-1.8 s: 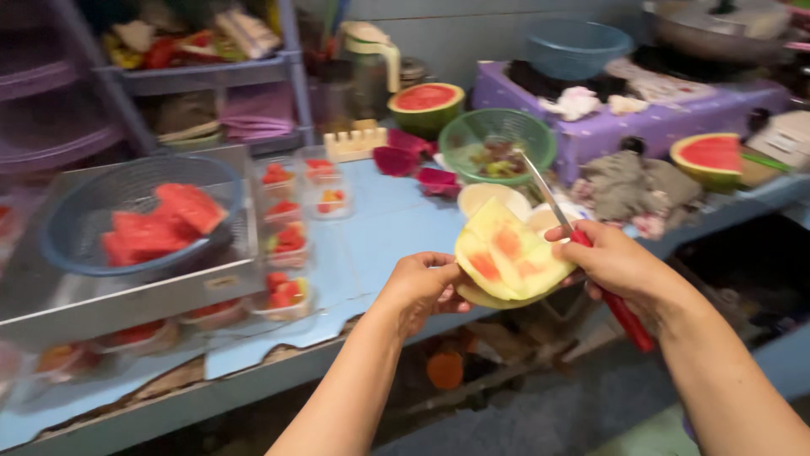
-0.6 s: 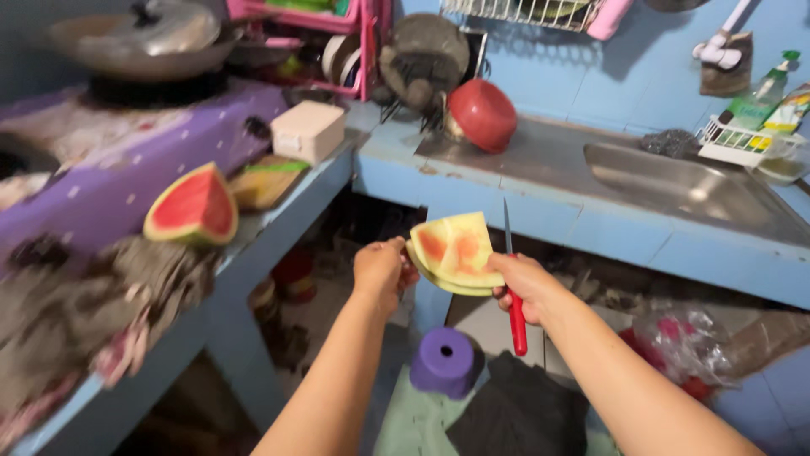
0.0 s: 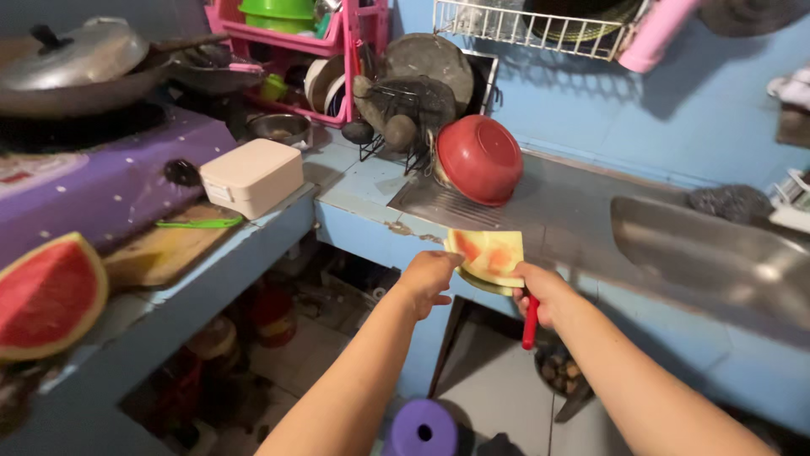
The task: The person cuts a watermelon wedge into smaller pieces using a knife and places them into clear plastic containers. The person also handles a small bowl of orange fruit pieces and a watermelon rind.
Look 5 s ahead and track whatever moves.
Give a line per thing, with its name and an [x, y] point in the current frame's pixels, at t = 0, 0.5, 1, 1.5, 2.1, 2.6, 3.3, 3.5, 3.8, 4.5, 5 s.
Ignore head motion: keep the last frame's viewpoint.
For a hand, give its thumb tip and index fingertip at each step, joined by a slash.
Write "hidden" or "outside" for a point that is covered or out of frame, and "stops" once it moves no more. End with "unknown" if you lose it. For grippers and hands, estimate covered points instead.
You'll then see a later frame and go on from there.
watermelon rind: [487, 258] [498, 233] [518, 250] hidden hidden hidden hidden hidden hidden hidden hidden
red-handled knife: [532, 310] [510, 275] [387, 309] outside outside outside outside outside outside outside outside
left hand: [461, 257]/[458, 261] [445, 242]/[440, 259] [316, 322]/[314, 347] outside unknown
right hand: [514, 271]/[514, 277] [506, 243]/[502, 244] [369, 307]/[370, 296] outside unknown

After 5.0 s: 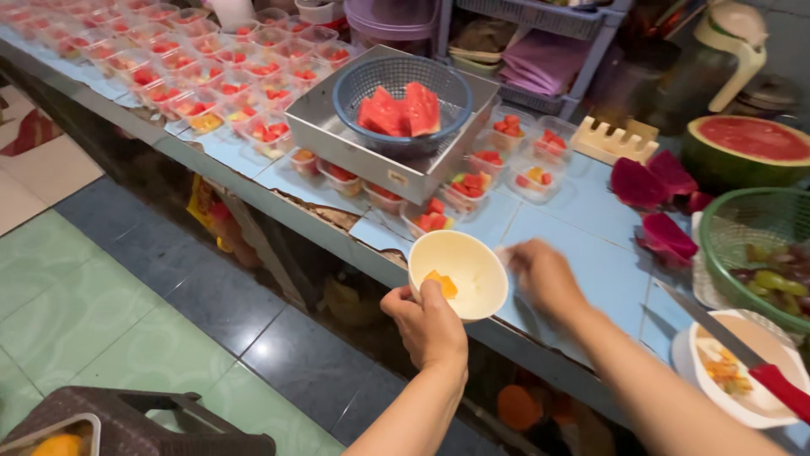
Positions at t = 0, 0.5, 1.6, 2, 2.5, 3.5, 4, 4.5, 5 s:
red-handled knife: [753, 364] [753, 364] [753, 364] [753, 364] [753, 364] [753, 364] [785, 377] [721, 310] [580, 197]
round cream bowl of orange fruit: [458, 275] [412, 262] [468, 262] [549, 220] [505, 246] [529, 208] stops
white bowl with tab handles: [742, 370] [742, 370] [742, 370] [742, 370] [742, 370] [742, 370] [771, 377] [637, 335] [476, 279]
small crumpled tissue: [504, 256] [491, 234] [475, 279] [468, 300] [585, 226] [633, 324] [675, 352] [719, 382] [559, 249]
left hand: [430, 279]/[412, 292] [389, 274]/[380, 283] [441, 259]/[429, 271] [502, 217]/[514, 231] [486, 242]/[475, 261] [568, 268]/[543, 270] [738, 389]/[718, 384] [601, 341]/[577, 340] [467, 289]/[449, 296]
right hand: [527, 264]/[519, 252] [508, 238]/[497, 228] [526, 262]/[525, 249] [508, 315]/[495, 303] [584, 229]/[587, 228] [654, 338]/[659, 331] outside [715, 322]/[710, 322] [555, 224]/[567, 227]

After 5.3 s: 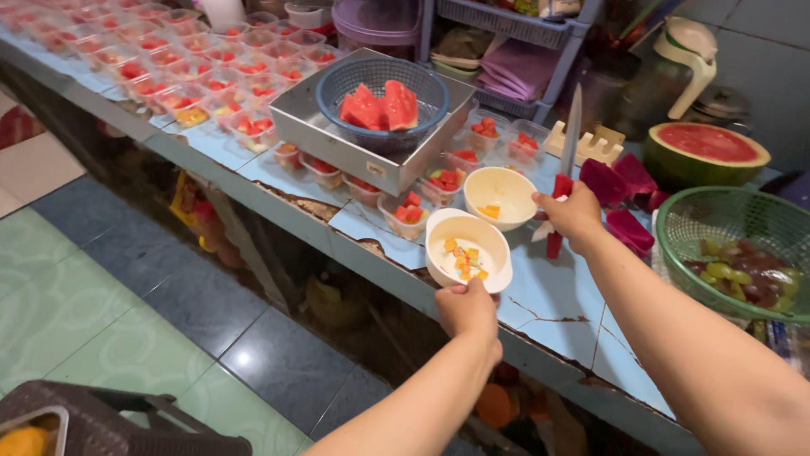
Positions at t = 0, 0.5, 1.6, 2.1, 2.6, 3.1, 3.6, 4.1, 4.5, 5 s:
red-handled knife: [563, 181] [609, 279] [603, 259] [566, 198] [567, 196] [539, 189] [522, 189] [537, 190] [505, 136] [469, 112]
small crumpled tissue: [542, 231] [605, 338] [702, 344] [702, 344] [702, 344] [702, 344] [702, 344] [702, 344] [702, 344] hidden
left hand: [476, 279]/[466, 287] [580, 287]/[579, 293] [572, 235]/[564, 242] [500, 188]/[500, 183] [505, 203]/[511, 194] [511, 181]/[515, 180] [502, 171]/[506, 172] [494, 205]/[489, 203] [401, 92]/[394, 112] [304, 61]/[305, 66]
right hand: [535, 196]/[553, 195] [599, 277]/[594, 291] [585, 270]/[589, 257] [539, 205]/[546, 212] [540, 185]/[555, 195] [516, 185]/[533, 171] [505, 193]/[515, 172] [517, 191]/[528, 174] [475, 143]/[477, 143] [430, 105]/[441, 112]

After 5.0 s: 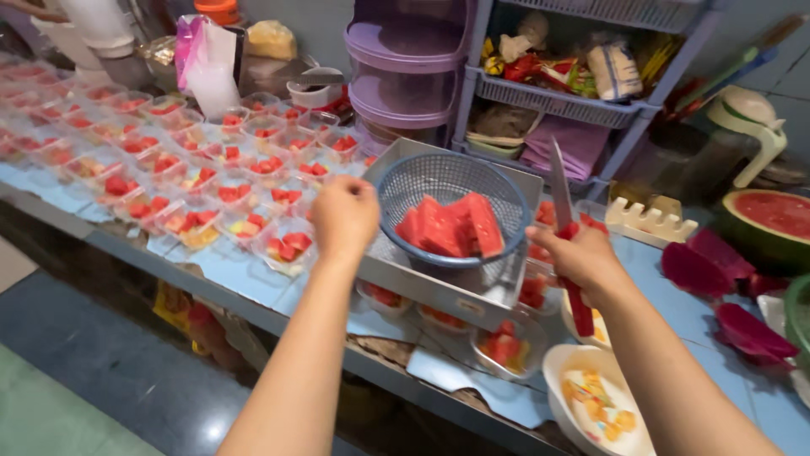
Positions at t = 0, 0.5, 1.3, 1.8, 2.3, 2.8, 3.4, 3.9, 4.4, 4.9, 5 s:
red-handled knife: [566, 231] [491, 211] [504, 199] [505, 186] [478, 182] [473, 173] [466, 181] [453, 171] [425, 150] [467, 186] [463, 185]
red watermelon wedge: [480, 223] [480, 223] [482, 203] [456, 179] [457, 174] [455, 167] [434, 185] [432, 174] [438, 173] [424, 170] [426, 168]
left hand: [367, 186]/[365, 188] [413, 190]/[412, 192] [373, 177]/[365, 165] [439, 159]/[451, 169] [447, 156]/[459, 161] [447, 151]/[458, 157] [431, 173]/[436, 173] [425, 154]/[440, 151] [433, 161]/[441, 165] [403, 145]/[419, 150] [405, 142]/[424, 149]
right hand: [528, 231]/[535, 233] [461, 232]/[489, 229] [481, 207]/[503, 205] [485, 176]/[481, 187] [487, 171]/[471, 167] [480, 171]/[473, 171] [470, 164]/[473, 185] [464, 160]/[454, 166] [447, 167]/[457, 179] [471, 164]/[461, 178] [463, 160]/[451, 174]

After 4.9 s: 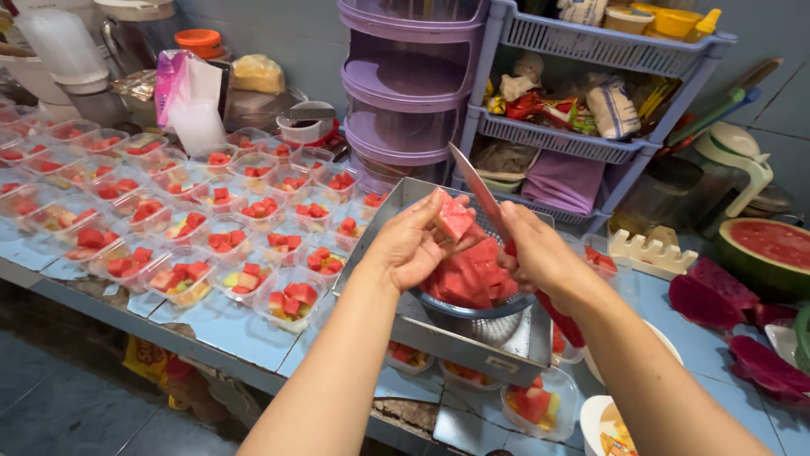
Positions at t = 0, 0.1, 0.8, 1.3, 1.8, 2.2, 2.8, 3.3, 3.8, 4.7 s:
red-handled knife: [504, 234] [502, 236] [473, 204] [448, 187] [511, 234] [537, 249] [573, 277] [572, 240] [372, 176] [127, 151]
square metal tray: [453, 291] [453, 291] [453, 291] [453, 291] [453, 291] [453, 291] [453, 292] [441, 279] [217, 209] outside
blue colander of watermelon: [471, 263] [471, 263] [471, 263] [471, 263] [471, 263] [471, 263] [469, 261] [455, 242] [242, 180] [2, 164]
red watermelon wedge: [456, 218] [460, 217] [473, 210] [467, 205] [438, 227] [430, 229] hidden hidden hidden hidden
left hand: [435, 194]/[451, 197] [439, 191]/[458, 198] [459, 189]/[477, 189] [462, 184]/[473, 197] [449, 212]/[459, 211] [439, 212]/[446, 206] [364, 249]/[361, 241] [334, 238]/[334, 230] [114, 184]/[130, 177] outside
right hand: [509, 213]/[494, 225] [504, 212]/[486, 222] [493, 212]/[488, 218] [481, 200]/[495, 205] [508, 203]/[494, 227] [532, 214]/[528, 244] [555, 263]/[552, 271] [547, 238]/[544, 246] [349, 174]/[353, 185] [98, 147]/[116, 159]

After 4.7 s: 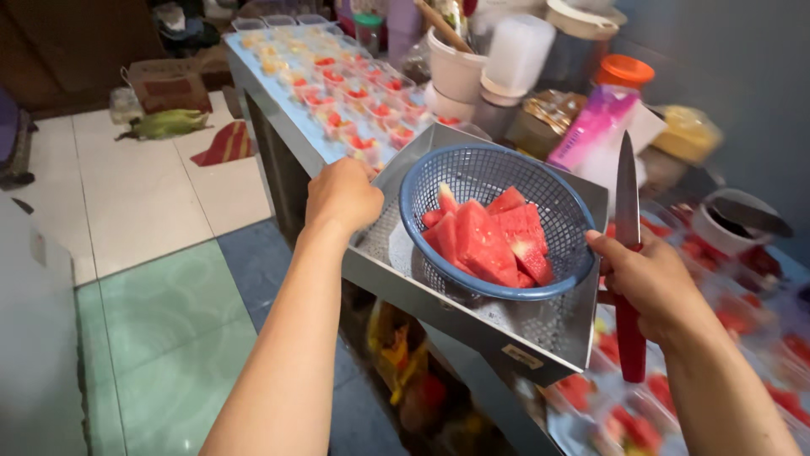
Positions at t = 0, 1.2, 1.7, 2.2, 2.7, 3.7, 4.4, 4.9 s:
red-handled knife: [629, 253] [445, 130] [442, 96] [391, 78] [411, 78] hidden [334, 5] [313, 37]
square metal tray: [478, 253] [378, 121] [388, 122] [400, 130] stops
blue colander of watermelon: [497, 223] [385, 96] [390, 96] [397, 101] stops
red watermelon wedge: hidden hidden hidden hidden hidden [412, 80] [316, 44] [319, 42]
left hand: [366, 193]/[375, 178] [319, 70]/[330, 68] [332, 71]/[341, 70] [347, 58]/[356, 49] [382, 67]/[391, 70] [416, 67]/[426, 67] [330, 20]/[342, 34] [320, 29]/[331, 34]
right hand: [593, 234]/[597, 251] [435, 124]/[437, 128] [418, 103]/[432, 111] [360, 91]/[395, 95] [383, 89]/[404, 98] [397, 75]/[416, 79] [319, 10]/[342, 0] [315, 21]/[322, 36]

